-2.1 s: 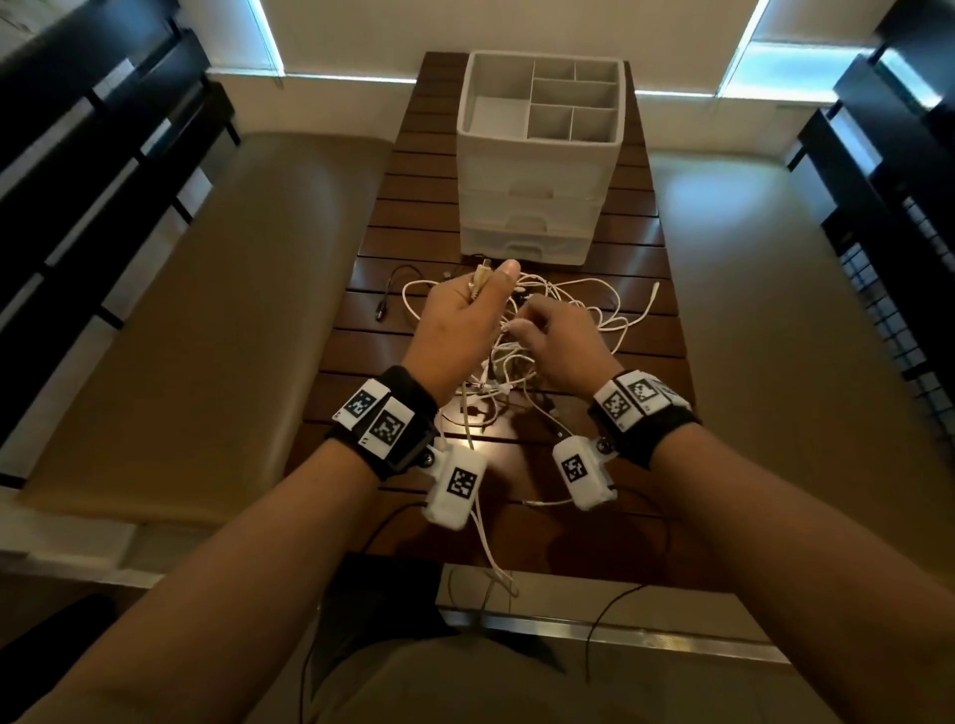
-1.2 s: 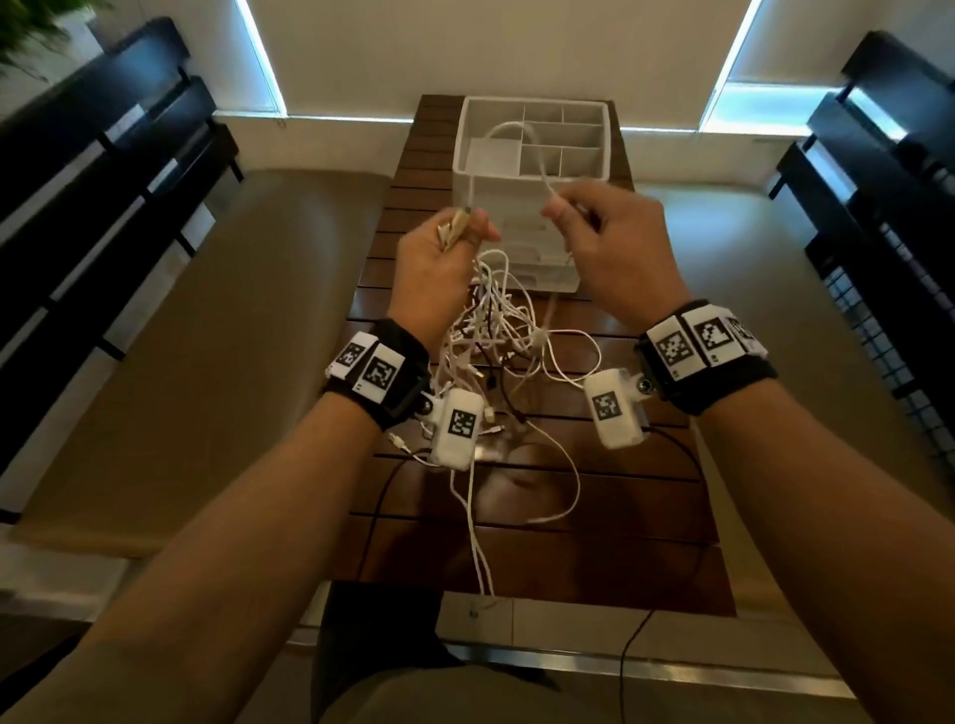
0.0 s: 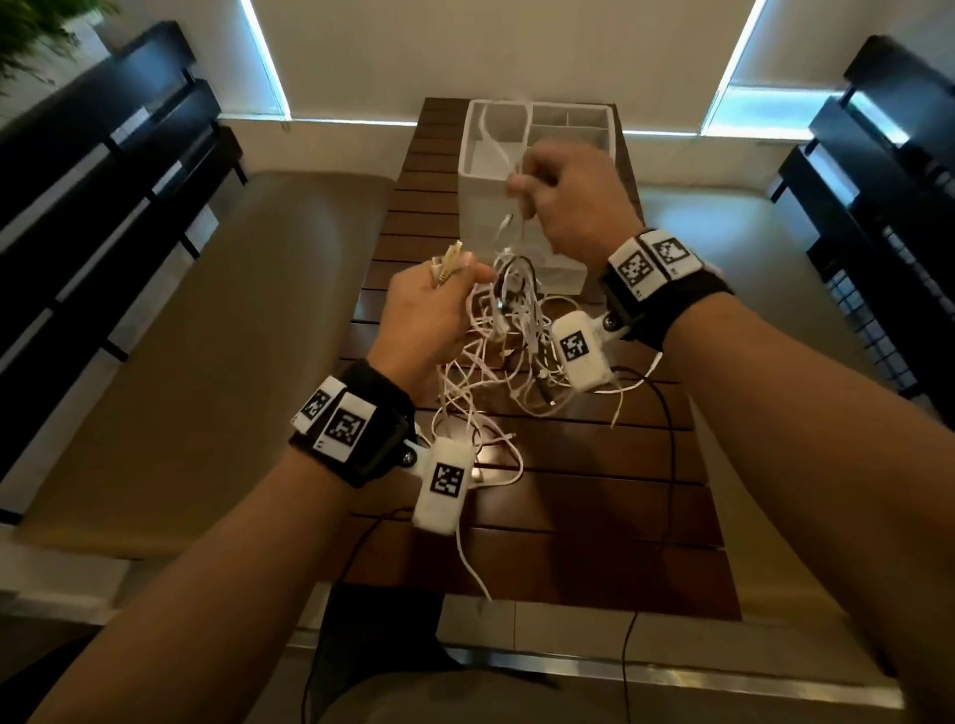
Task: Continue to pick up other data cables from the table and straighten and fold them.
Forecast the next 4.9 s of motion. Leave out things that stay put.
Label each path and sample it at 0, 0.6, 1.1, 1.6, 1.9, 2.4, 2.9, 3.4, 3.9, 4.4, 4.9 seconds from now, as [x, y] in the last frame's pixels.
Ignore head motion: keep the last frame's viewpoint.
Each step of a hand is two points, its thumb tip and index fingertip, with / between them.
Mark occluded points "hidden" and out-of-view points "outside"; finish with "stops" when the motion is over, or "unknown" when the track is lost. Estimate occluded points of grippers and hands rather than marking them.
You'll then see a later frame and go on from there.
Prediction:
bundle of white data cables: [448, 373] [443, 378] [449, 377] [444, 394] [447, 387] [444, 399] [440, 390] [449, 387] [438, 391] [451, 387] [455, 391]
white data cable: [510, 172] [507, 151] [517, 159] [509, 140] [491, 139] [485, 173] [460, 245] [468, 162] [511, 113] [501, 158] [546, 175]
tangle of white and black cables: [507, 336] [496, 340] [496, 363] [489, 365] [489, 365] [489, 365] [489, 365] [483, 363] [487, 345] [488, 360] [501, 355]
left hand: [468, 260]/[490, 284] [464, 255]/[492, 285] [479, 269]/[480, 263] [461, 307]/[461, 324] [495, 286]/[492, 298] [470, 316]/[473, 325] [481, 288]/[479, 301] [492, 290]/[491, 279] [479, 304]/[475, 308] [499, 291]/[487, 279] [503, 314]/[492, 327]
right hand: [516, 175]/[516, 192] [511, 165]/[510, 178] [512, 178]/[517, 190] [557, 39]/[552, 56] [491, 145]/[496, 156] [557, 86]/[547, 92] [479, 260]/[494, 272] [497, 196]/[485, 212] [510, 138]/[500, 169] [493, 174]/[492, 202] [552, 120]/[545, 155]

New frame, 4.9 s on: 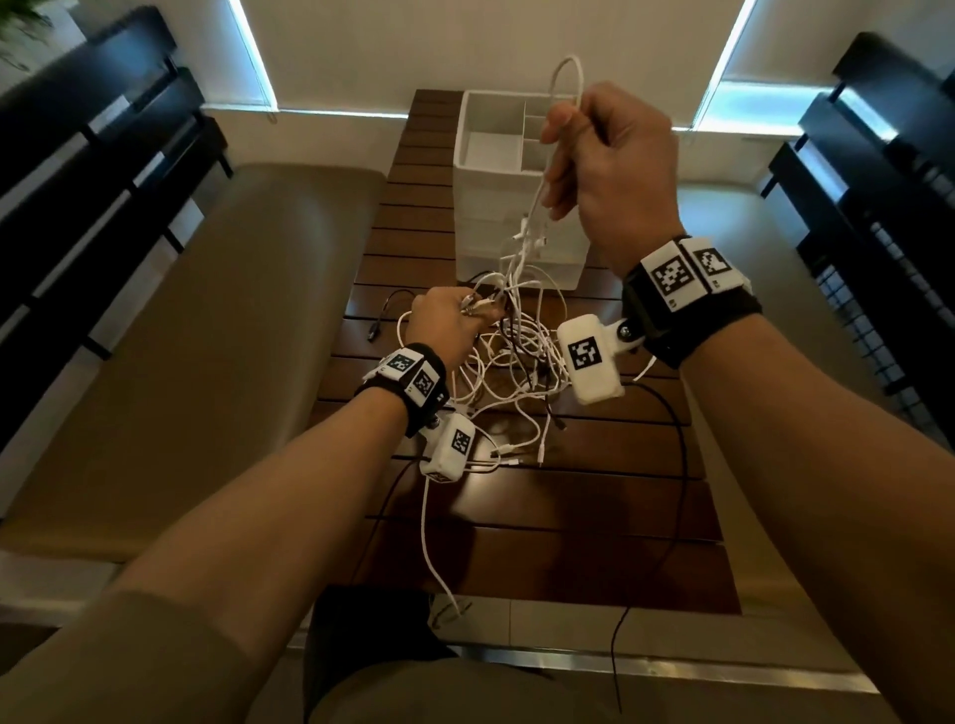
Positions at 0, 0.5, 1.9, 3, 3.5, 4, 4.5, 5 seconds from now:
bundle of white data cables: [452, 388] [424, 386] [462, 322] [411, 305] [414, 310] [403, 306] [446, 363] [438, 312]
white data cable: [549, 164] [509, 176] [470, 291] [439, 304] [527, 261] [578, 278] [586, 237] [622, 236]
tangle of white and black cables: [510, 351] [487, 387] stops
left hand: [501, 309]/[490, 323] [454, 321]/[455, 311] [458, 194]/[465, 268] [406, 125]/[384, 209] [428, 119]/[391, 193] [415, 123]/[397, 191] [556, 285]/[530, 294] [517, 147]/[526, 182]
right hand: [556, 106]/[548, 144] [588, 110]/[572, 144] [477, 302]/[474, 292] [497, 354]/[490, 307] [457, 257]/[457, 277] [503, 254]/[505, 268] [542, 159]/[521, 168] [495, 332]/[489, 338]

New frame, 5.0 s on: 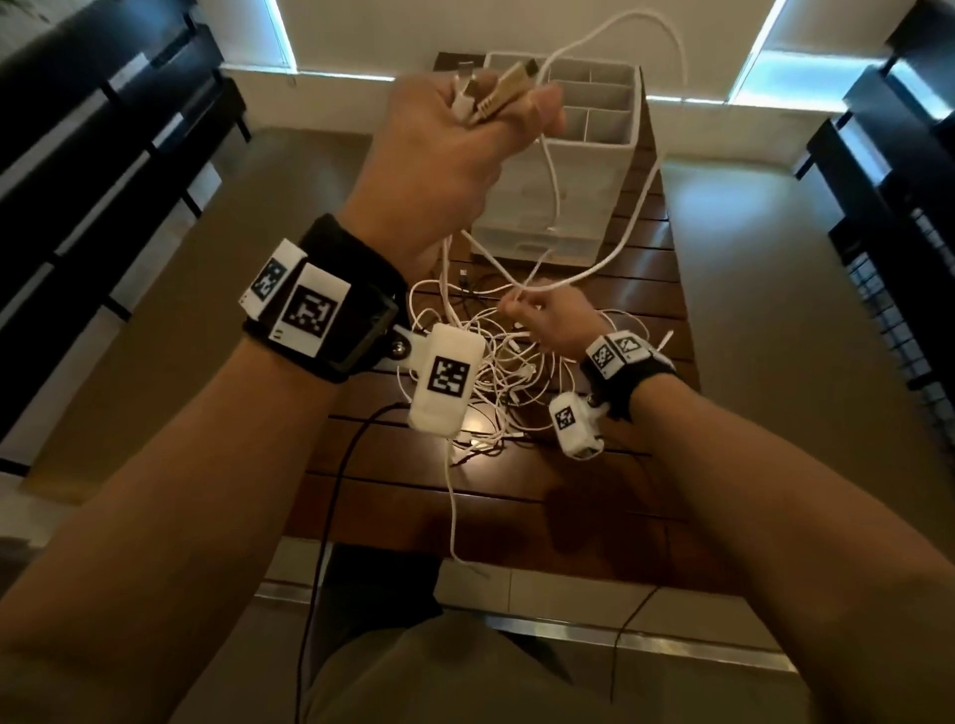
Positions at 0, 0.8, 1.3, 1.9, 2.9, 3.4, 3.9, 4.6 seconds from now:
bundle of white data cables: [448, 276] [441, 300] [464, 299] [460, 271] [459, 285] [456, 274] [476, 330] [510, 415]
white data cable: [642, 202] [648, 261] [485, 343] [503, 386] hidden hidden hidden hidden
left hand: [536, 102]/[544, 141] [546, 176]/[540, 211] [542, 108]/[533, 200] [456, 62]/[437, 108] [512, 52]/[511, 137] [457, 28]/[442, 71] [524, 120]/[505, 193] [583, 248]/[528, 338]
right hand: [507, 305]/[501, 311] [498, 512]/[499, 524] [508, 344]/[493, 276] [477, 441]/[482, 452] [432, 405]/[407, 337] [428, 529]/[457, 550] [467, 436]/[448, 366] [448, 428]/[496, 465]

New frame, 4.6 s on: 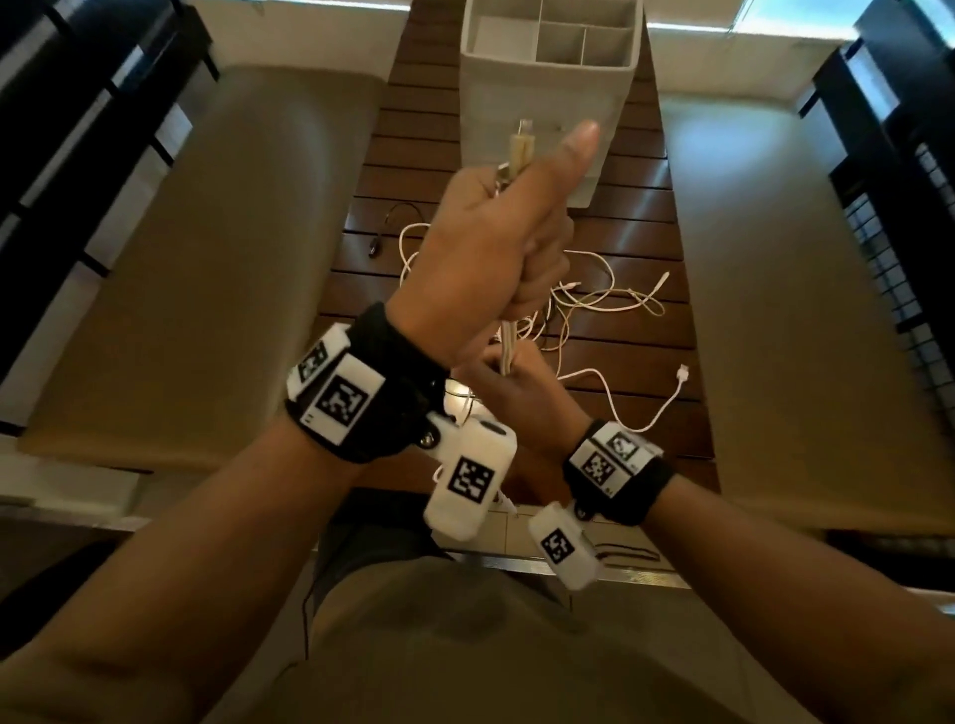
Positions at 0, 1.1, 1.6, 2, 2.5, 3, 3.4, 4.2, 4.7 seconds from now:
bundle of white data cables: [507, 340] [503, 280] [500, 284] [497, 288] [494, 293] [506, 277] [484, 283] [492, 299] [453, 290]
left hand: [584, 151]/[526, 248] [590, 52]/[540, 143] unknown
right hand: [444, 362]/[494, 397] [445, 338]/[498, 343] unknown

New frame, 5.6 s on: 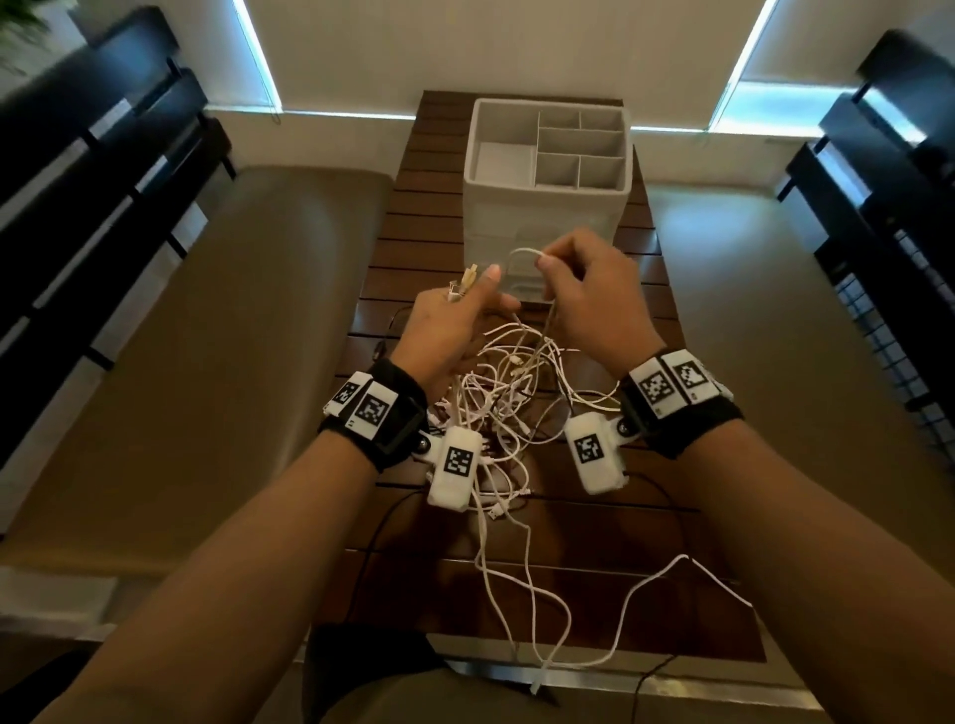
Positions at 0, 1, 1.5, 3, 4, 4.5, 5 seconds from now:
bundle of white data cables: [455, 403] [466, 350] [459, 367] [470, 341] [506, 296] [517, 309] [477, 297]
white data cable: [534, 257] [531, 220] [613, 89] [528, 224] hidden hidden hidden
left hand: [491, 269]/[512, 308] [528, 204]/[533, 247] [504, 210]/[528, 250] [501, 163]/[539, 209] [525, 53]/[528, 172] [542, 97]/[491, 147] outside/[297, 72]
right hand: [544, 256]/[543, 266] [525, 212]/[523, 253] [536, 14]/[550, 34] [548, 176]/[516, 188] [484, 284]/[490, 240] [503, 349]/[537, 393] [564, 387]/[594, 422]

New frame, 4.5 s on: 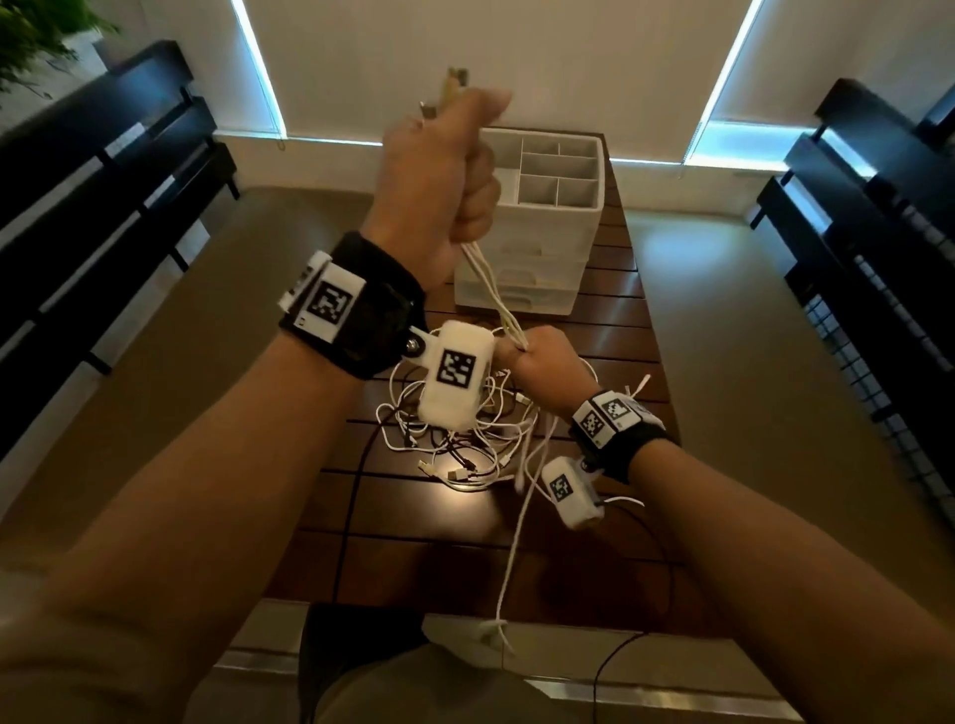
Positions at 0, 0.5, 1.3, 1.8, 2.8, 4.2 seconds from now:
bundle of white data cables: [494, 296] [460, 287] [510, 327] [522, 315] [508, 276] [491, 385]
left hand: [510, 117]/[468, 152] [363, 37]/[317, 92] [535, 317]/[500, 345] [493, 304]/[480, 327] [423, 271]/[414, 303] [411, 229]/[404, 268]
right hand: [485, 339]/[515, 379] [542, 379]/[568, 410] [507, 338]/[534, 349] [546, 334]/[554, 348] [602, 281]/[622, 297] [598, 431]/[608, 437]

